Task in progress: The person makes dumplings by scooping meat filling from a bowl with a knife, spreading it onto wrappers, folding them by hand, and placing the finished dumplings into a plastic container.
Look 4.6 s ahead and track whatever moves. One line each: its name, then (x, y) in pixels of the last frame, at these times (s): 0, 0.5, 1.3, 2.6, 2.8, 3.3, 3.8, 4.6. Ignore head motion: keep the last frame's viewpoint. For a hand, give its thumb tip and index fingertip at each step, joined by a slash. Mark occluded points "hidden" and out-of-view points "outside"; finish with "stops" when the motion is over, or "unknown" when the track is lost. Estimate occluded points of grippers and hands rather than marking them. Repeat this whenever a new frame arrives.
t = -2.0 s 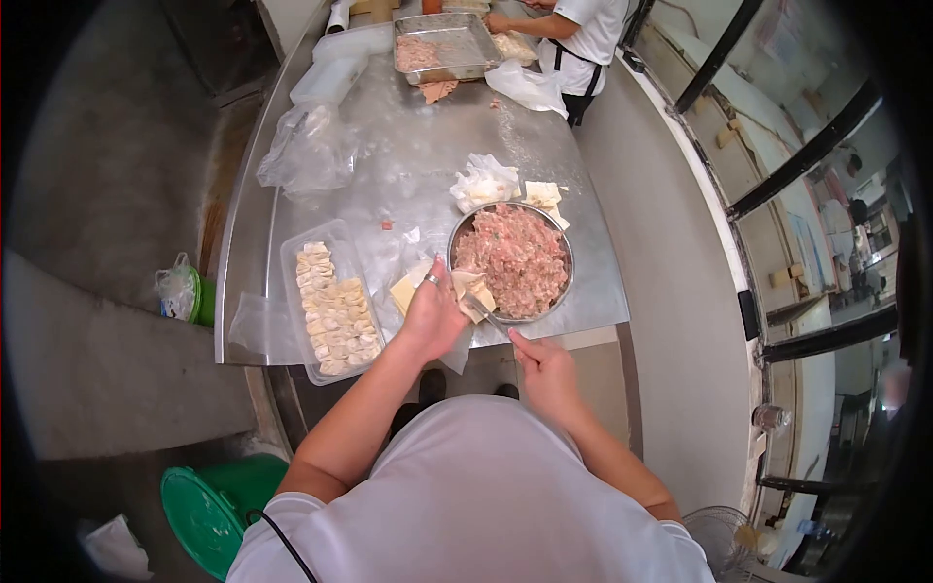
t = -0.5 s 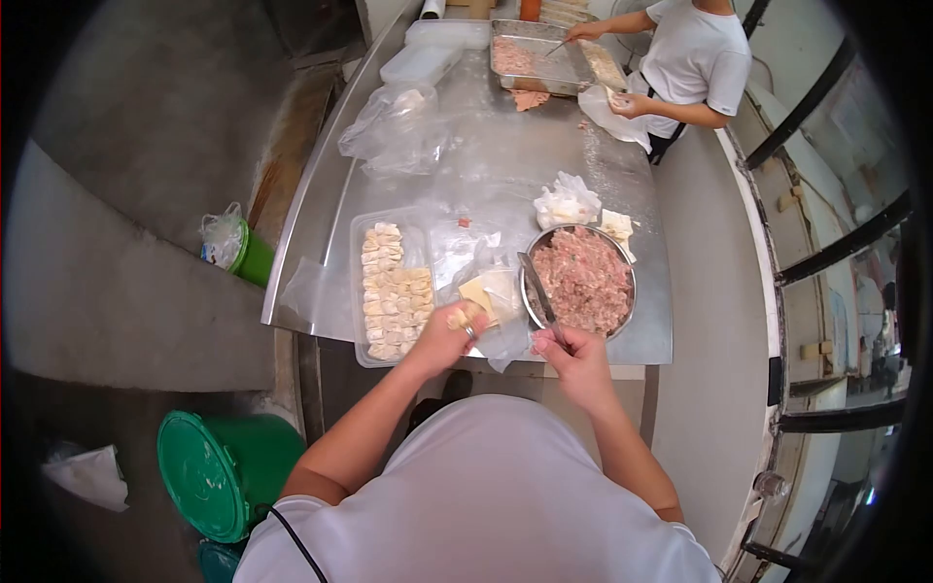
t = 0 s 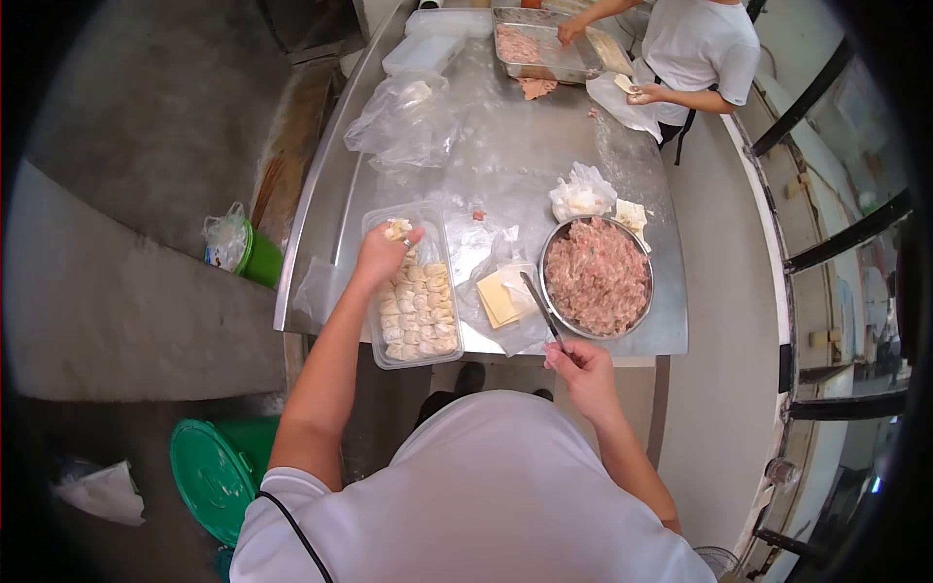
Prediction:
metal table knife: (542, 309) (550, 321) (576, 329) (624, 317) (646, 309) (620, 321) (613, 339) (583, 317)
yellow dumpling wrapper: (398, 230) (417, 255) hidden hidden hidden hidden hidden hidden
yellow dumpling wrapper: hidden hidden (507, 299) (495, 268) (500, 268) (525, 289) (512, 296) (564, 292)
left hand: (414, 233)/(406, 239) (419, 268)/(413, 252) (421, 249)/(420, 243) (469, 256)/(477, 253) (488, 264)/(491, 251) (511, 281)/(520, 272) (497, 279)/(514, 275) (534, 268)/(556, 271)
right hand: (551, 352)/(546, 352) (552, 363)/(546, 363) (578, 370)/(573, 369) (630, 357)/(620, 357) (654, 352)/(644, 347) (646, 347)/(638, 334) (635, 353)/(627, 343) (613, 360)/(602, 330)

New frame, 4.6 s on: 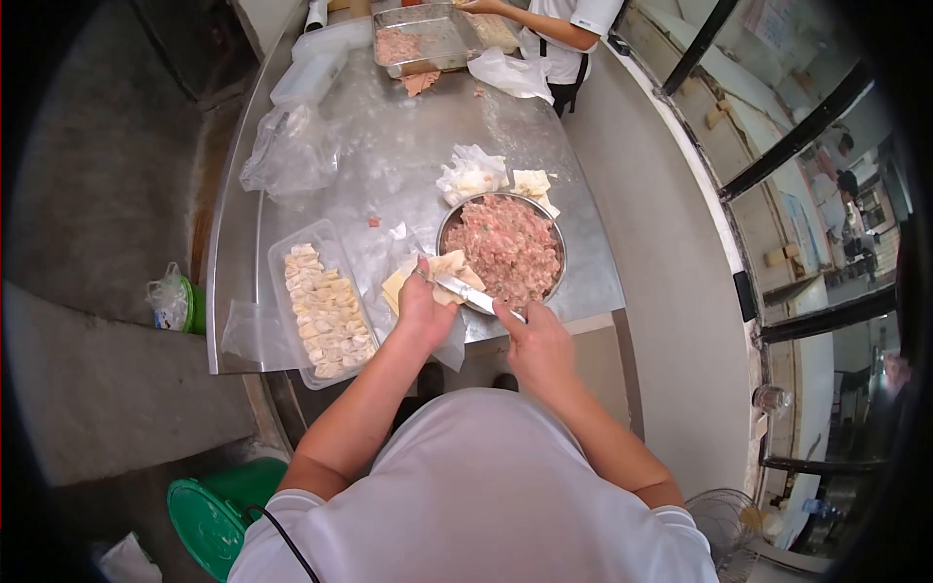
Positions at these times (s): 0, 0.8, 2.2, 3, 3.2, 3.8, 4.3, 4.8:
metal table knife: (475, 297) (458, 323) (431, 299) (469, 302) (477, 299) (502, 301) (509, 316) hidden
yellow dumpling wrapper: (452, 277) (410, 310) (307, 253) (330, 269) hidden hidden hidden hidden
left hand: (420, 261)/(446, 258) (429, 329)/(421, 313) (322, 256)/(316, 255) (340, 275)/(334, 268) (338, 270)/(332, 266) (363, 263)/(357, 261) (430, 301)/(421, 283) (426, 294)/(425, 286)
right hand: (520, 333)/(499, 306) (505, 335)/(487, 323) (434, 341)/(434, 344) (473, 343)/(471, 349) (483, 340)/(481, 349) (510, 343)/(507, 349) (519, 356)/(516, 359) unknown

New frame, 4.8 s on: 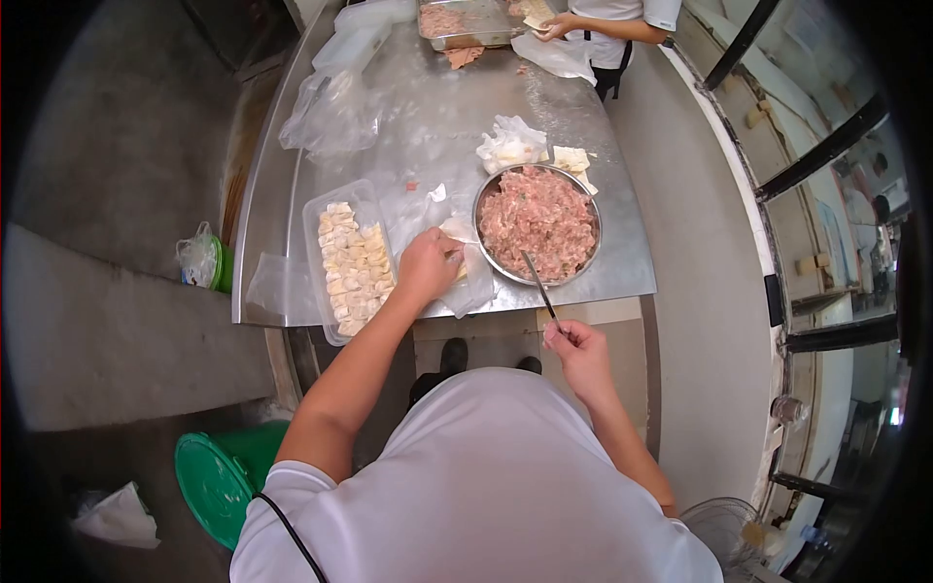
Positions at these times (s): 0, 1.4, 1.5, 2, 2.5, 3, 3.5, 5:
metal table knife: hidden (529, 271) (534, 273) (524, 261) (509, 269) (509, 274) (491, 279) (472, 265)
yellow dumpling wrapper: (458, 258) (431, 254) (433, 254) (436, 251) (493, 259) (483, 255) (455, 264) (352, 210)
left hand: (459, 257)/(459, 248) (404, 243)/(426, 234) (404, 240)/(429, 232) (407, 234)/(437, 226) (460, 240)/(485, 236) (452, 232)/(478, 232) (478, 284)/(474, 260) (357, 218)/(351, 216)

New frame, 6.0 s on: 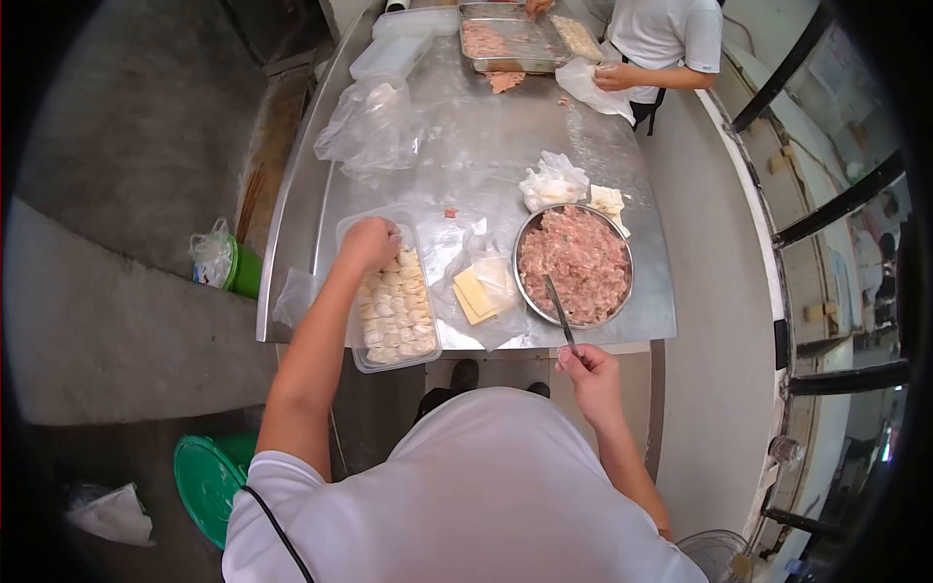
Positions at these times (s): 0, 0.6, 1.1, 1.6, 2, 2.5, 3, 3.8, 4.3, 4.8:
metal table knife: (561, 313) (575, 323) (578, 328) (585, 327) (589, 310) (568, 310) (551, 315) (537, 309) (534, 327) (508, 290)
yellow dumpling wrapper: (480, 290) (480, 290) (491, 291) (458, 267) (456, 282) (464, 297) (498, 297) (508, 291) (484, 307) (493, 337)
left hand: (399, 244)/(397, 245) (495, 301)/(490, 291) (503, 295)/(496, 285) (455, 264)/(459, 263) (448, 274)/(460, 266) (449, 281)/(471, 273) (484, 277)/(505, 272) (480, 263)/(514, 263) (505, 327)/(499, 309) (520, 356)/(502, 347)
right hand: (562, 351)/(558, 358) (581, 362)/(575, 365) (584, 368)/(579, 371) (588, 366)/(581, 369) (621, 340)/(616, 326) (593, 331)/(585, 319) (576, 345)/(567, 326) (570, 351)/(559, 328) (578, 353)/(565, 334) (517, 334)/(517, 337)

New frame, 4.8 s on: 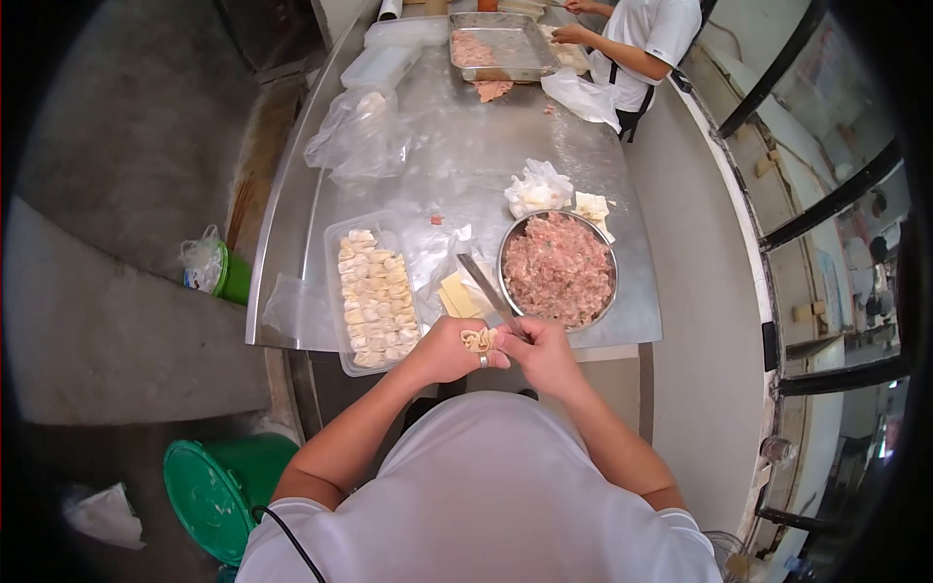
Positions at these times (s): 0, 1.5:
metal table knife: (491, 293) (524, 314)
yellow dumpling wrapper: (478, 341) (388, 249)
left hand: (503, 357)/(485, 349) (395, 252)/(391, 243)
right hand: (500, 336)/(500, 339) (540, 341)/(538, 326)

